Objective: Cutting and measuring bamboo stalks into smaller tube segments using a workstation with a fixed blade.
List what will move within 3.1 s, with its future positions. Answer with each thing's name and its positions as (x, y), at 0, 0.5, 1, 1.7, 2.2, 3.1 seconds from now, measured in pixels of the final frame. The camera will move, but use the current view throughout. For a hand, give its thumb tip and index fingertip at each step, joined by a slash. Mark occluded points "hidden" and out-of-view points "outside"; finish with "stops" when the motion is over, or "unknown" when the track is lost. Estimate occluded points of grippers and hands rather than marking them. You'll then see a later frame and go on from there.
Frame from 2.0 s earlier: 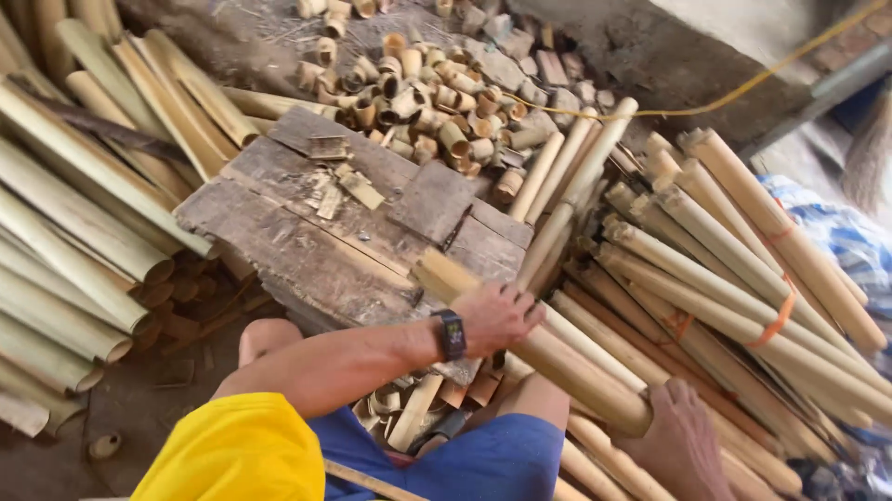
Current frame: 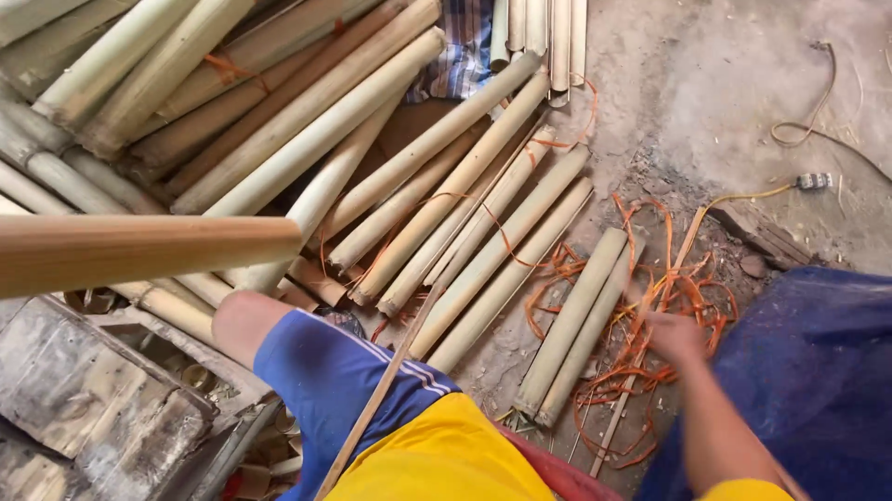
tan bamboo tube: (146, 250) (276, 199) (140, 377) (108, 482) (146, 462) (194, 355)
thin bamboo measuring stick: hidden hidden (479, 202) (193, 359) (208, 359) (173, 339)
left hand: outside (330, 120)/(65, 95) outside unknown
right hand: (647, 321)/(650, 318) (669, 321)/(688, 330) (513, 244)/(511, 231) (133, 449)/(97, 457) (184, 446)/(137, 436) (282, 291)/(240, 250)

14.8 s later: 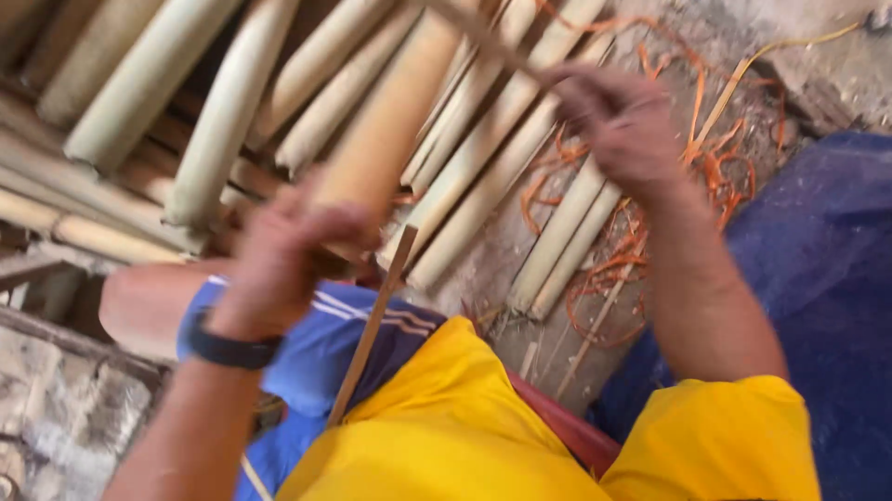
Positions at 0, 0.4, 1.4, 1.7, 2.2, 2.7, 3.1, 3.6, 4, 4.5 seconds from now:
thin bamboo measuring stick: (495, 46) (219, 278) outside outside hidden hidden hidden hidden hidden hidden
yellow-orange bamboo tube: (390, 125) (308, 198) (111, 372) (92, 379) (112, 301) (130, 290) (134, 277) (119, 270) (157, 274) (228, 241)
right hand: (563, 90)/(546, 76) (339, 243)/(321, 216) (55, 465)/outside (110, 343)/(7, 326) (118, 313)/(38, 274) (124, 308)/(55, 255) (154, 286)/(106, 228) (142, 272)/(121, 219) (196, 245)/(152, 205) (209, 233)/(180, 221)

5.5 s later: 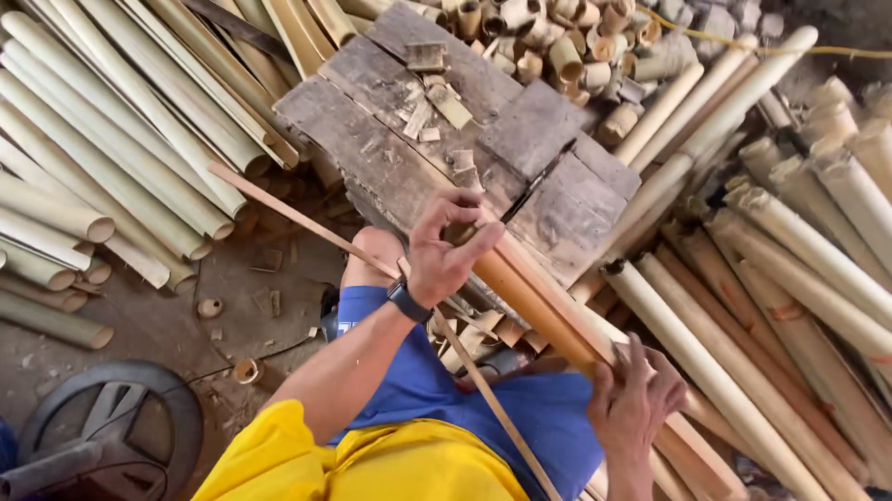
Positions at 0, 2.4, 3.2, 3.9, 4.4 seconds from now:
thin bamboo measuring stick: (557, 299) (574, 279) (595, 290) hidden hidden
yellow-orange bamboo tube: (537, 306) (558, 282) (565, 290) (563, 295) (574, 288)
left hand: (499, 233)/(476, 225) (587, 271)/(578, 262) (548, 309)/(578, 275) (560, 322)/(577, 274) (576, 318)/(586, 267)

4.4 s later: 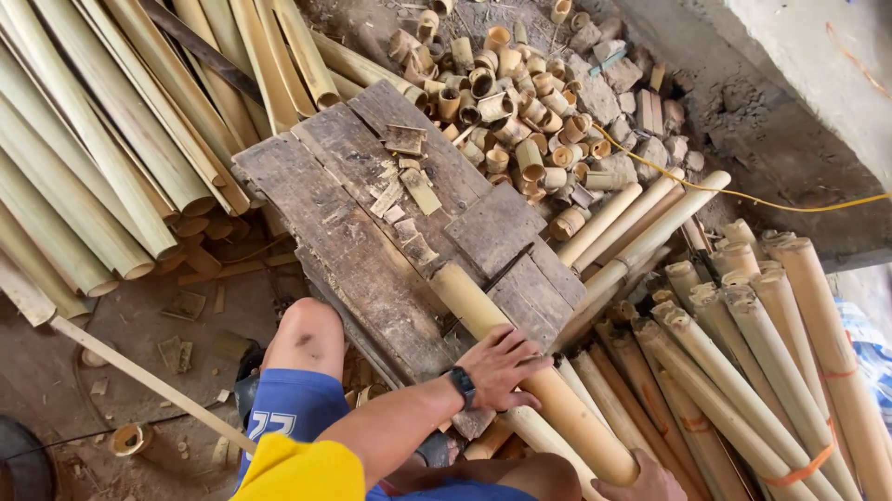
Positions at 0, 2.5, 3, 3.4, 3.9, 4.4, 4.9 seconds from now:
pale green bamboo tube: hidden (606, 458) outside (592, 491) (540, 498) outside (502, 471)
left hand: (535, 409)/(548, 358) (412, 198)/(414, 189) (595, 463)/(606, 442) (509, 451)/(538, 420) (464, 460)/(481, 427) (605, 430)/(617, 401) (342, 287)/(381, 275)

